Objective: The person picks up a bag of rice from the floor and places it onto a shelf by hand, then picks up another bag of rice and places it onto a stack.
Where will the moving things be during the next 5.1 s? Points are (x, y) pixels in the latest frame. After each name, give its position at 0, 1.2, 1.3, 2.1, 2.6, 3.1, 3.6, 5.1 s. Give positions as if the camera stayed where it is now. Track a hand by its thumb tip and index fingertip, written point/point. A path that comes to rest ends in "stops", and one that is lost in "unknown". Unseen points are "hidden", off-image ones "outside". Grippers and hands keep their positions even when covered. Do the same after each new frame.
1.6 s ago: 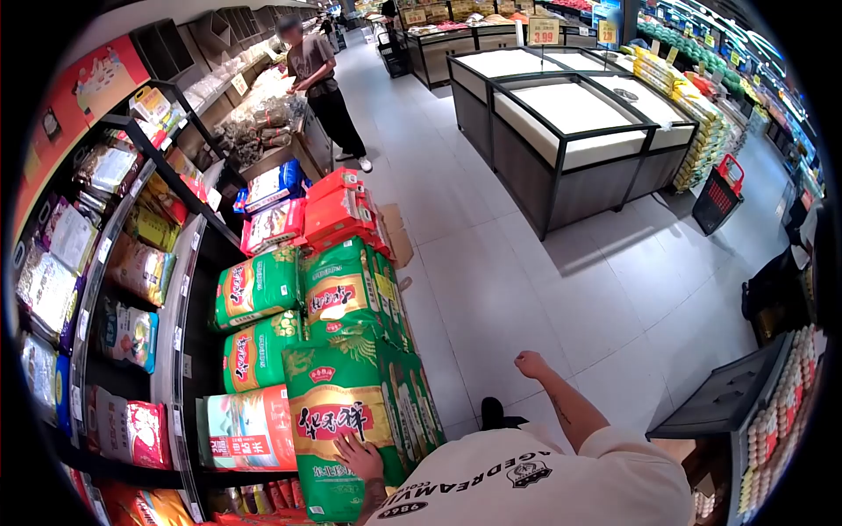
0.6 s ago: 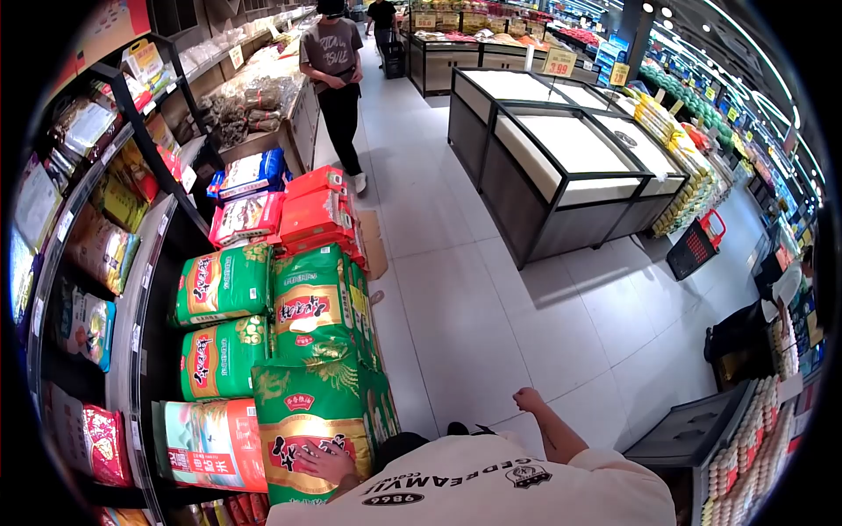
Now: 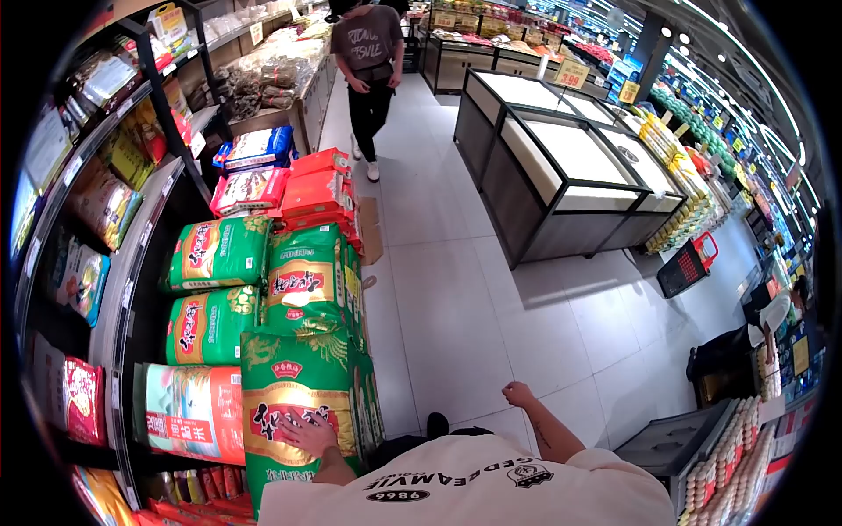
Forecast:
left hand: (310, 415)/(288, 410) outside outside outside outside outside unknown
right hand: (504, 390)/(506, 391) (365, 516)/(363, 511) outside/(354, 525) outside outside outside unknown

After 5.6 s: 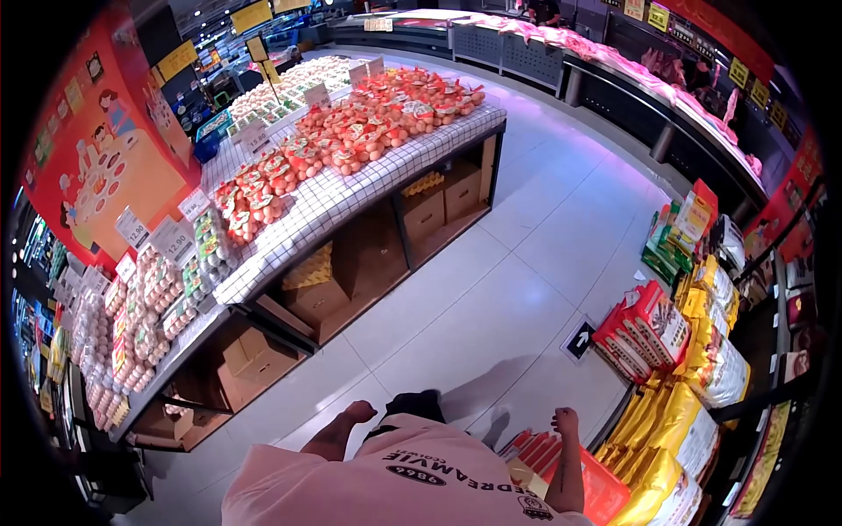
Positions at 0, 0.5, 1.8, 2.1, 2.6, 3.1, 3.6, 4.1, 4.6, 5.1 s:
left hand: (377, 414)/(369, 416) (464, 305)/(457, 307) (532, 219)/(527, 224) (534, 180)/(528, 183) (587, 164)/(584, 167) (629, 184)/(625, 185) (678, 203)/(676, 204) (705, 207)/(704, 204) (701, 213)/(701, 212) (700, 222)/(700, 225)
right hand: (557, 410)/(555, 412) (572, 419)/(578, 419) (614, 219)/(613, 224) (640, 251)/(642, 256) (636, 246)/(634, 252) (685, 258)/(682, 262) (644, 287)/(638, 288) (687, 251)/(683, 254) (668, 234)/(663, 235) (690, 245)/(687, 248)

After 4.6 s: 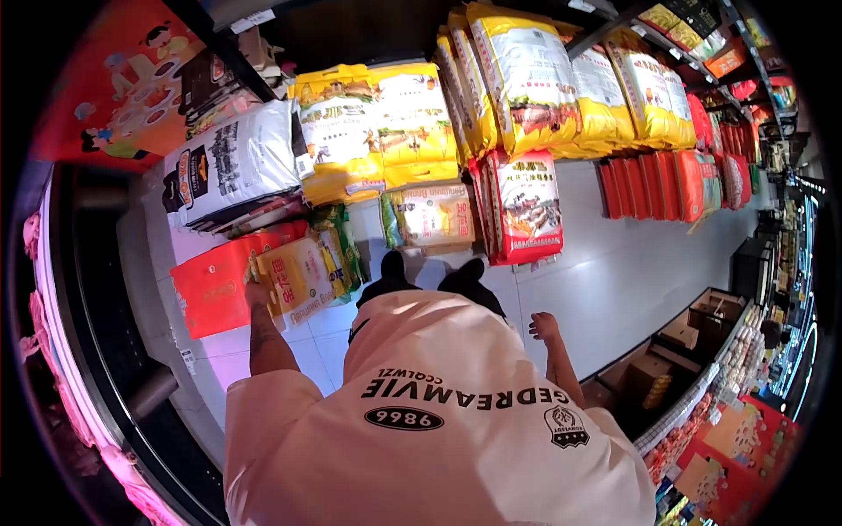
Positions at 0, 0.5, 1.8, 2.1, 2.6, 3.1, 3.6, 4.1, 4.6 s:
small yellow and white rice bag with handle: (296, 276) (314, 268) (404, 273) (419, 278) (381, 274) (429, 281) (473, 287) (484, 270) hidden
left hand: (267, 281)/(258, 283) (305, 271)/(301, 265) (402, 285)/(390, 282) (420, 300)/(415, 296) (417, 309)/(405, 300) (486, 313)/(473, 301) (495, 323)/(486, 309) (498, 321)/(496, 310) (538, 326)/(533, 316)
right hand: (533, 315)/(532, 317) (526, 273)/(525, 271) (525, 375)/(520, 376) (526, 376)/(522, 377) (531, 362)/(528, 365) (550, 373)/(544, 374) (529, 411)/(523, 411) (498, 431)/(491, 430) (554, 407)/(548, 405)

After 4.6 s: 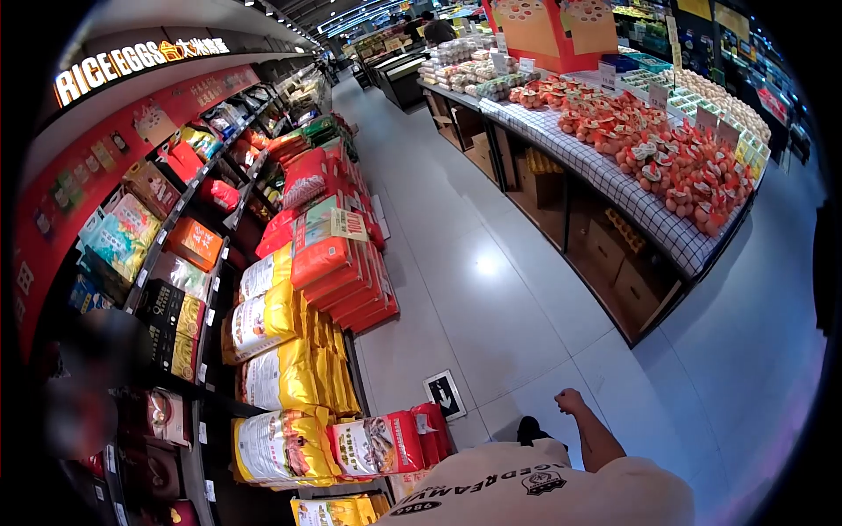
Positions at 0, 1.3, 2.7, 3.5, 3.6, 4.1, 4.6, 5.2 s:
small yellow and white rice bag with handle: hidden (416, 374) (366, 333) (379, 331) (385, 336) (387, 336) (385, 348) (381, 359)
left hand: (436, 479)/(434, 478) (427, 372)/(430, 372) (365, 342)/(371, 343) (384, 337)/(386, 338) (393, 342)/(394, 344) (398, 342)/(399, 345) (397, 358)/(398, 358) (388, 374)/(390, 372)
right hand: (556, 399)/(558, 404) (547, 307)/(551, 311) (425, 357)/(432, 362) (426, 338)/(431, 342) (429, 344)/(434, 347) (416, 333)/(418, 333) (416, 351)/(420, 350) (399, 372)/(402, 366)

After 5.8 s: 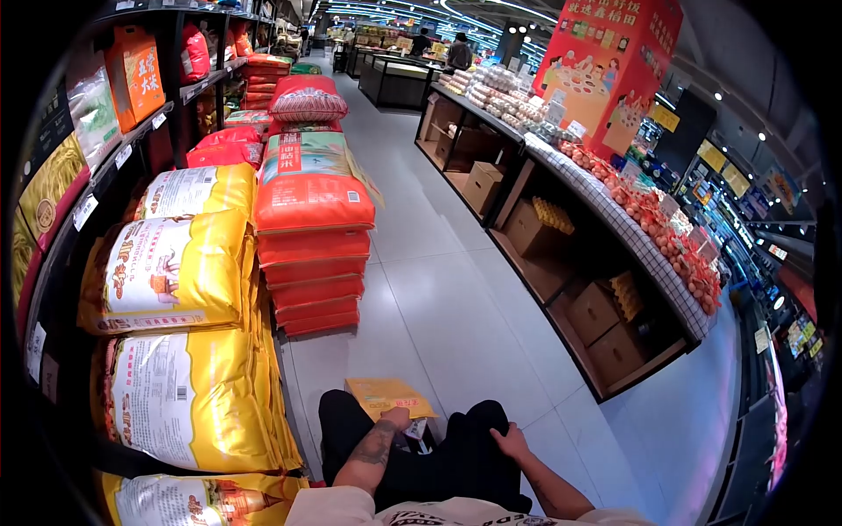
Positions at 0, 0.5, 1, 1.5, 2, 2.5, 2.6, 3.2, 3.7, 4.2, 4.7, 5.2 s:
small yellow and white rice bag with handle: (389, 398) (387, 398) (390, 400) (391, 401) (379, 397) (391, 413) (394, 406) (403, 426) stops
left hand: (411, 421)/(406, 418) (412, 423)/(406, 417) (417, 422)/(408, 419) (410, 430)/(407, 423) (397, 403)/(390, 397) (406, 433)/(408, 419) (407, 420)/(410, 407) (372, 470)/(353, 456) (250, 446)/(238, 433) (191, 422)/(171, 417) unknown
right hand: (492, 430)/(510, 425) (484, 425)/(500, 421) (494, 435)/(506, 431) (495, 462)/(503, 456) (409, 421)/(408, 401) (387, 446)/(382, 438) (387, 437)/(385, 427) (399, 430)/(399, 424) (408, 431)/(407, 426) stops

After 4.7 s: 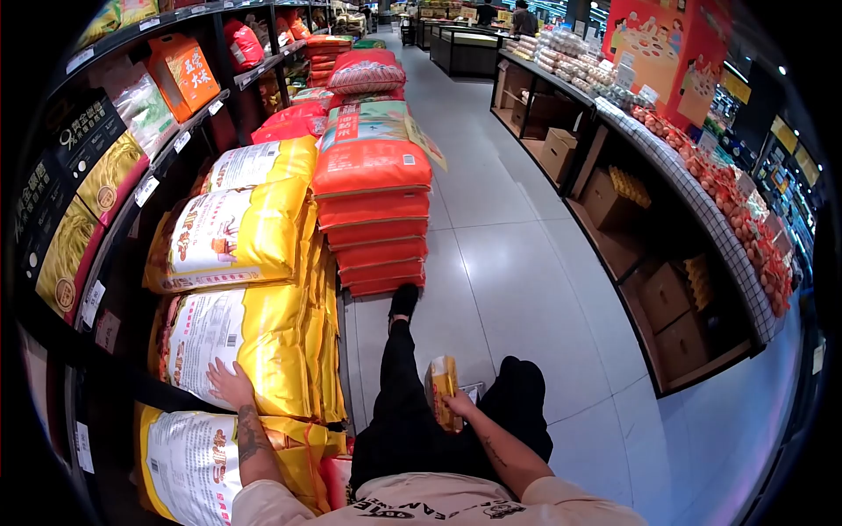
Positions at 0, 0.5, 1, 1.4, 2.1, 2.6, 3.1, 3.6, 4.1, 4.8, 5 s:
small yellow and white rice bag with handle: (445, 392) (446, 391) (445, 389) (444, 390) (441, 370) (425, 263) (455, 138) (475, 82) (470, 66) (474, 53) (471, 54)
right hand: (442, 396)/(446, 394) (441, 396)/(446, 393) (442, 397)/(445, 393) (441, 397)/(444, 393) (439, 372)/(448, 376) (426, 274)/(435, 281) (485, 119)/(486, 120) (496, 126)/(475, 133) (518, 94)/(505, 98) (506, 61)/(498, 67) (500, 60)/(495, 68)

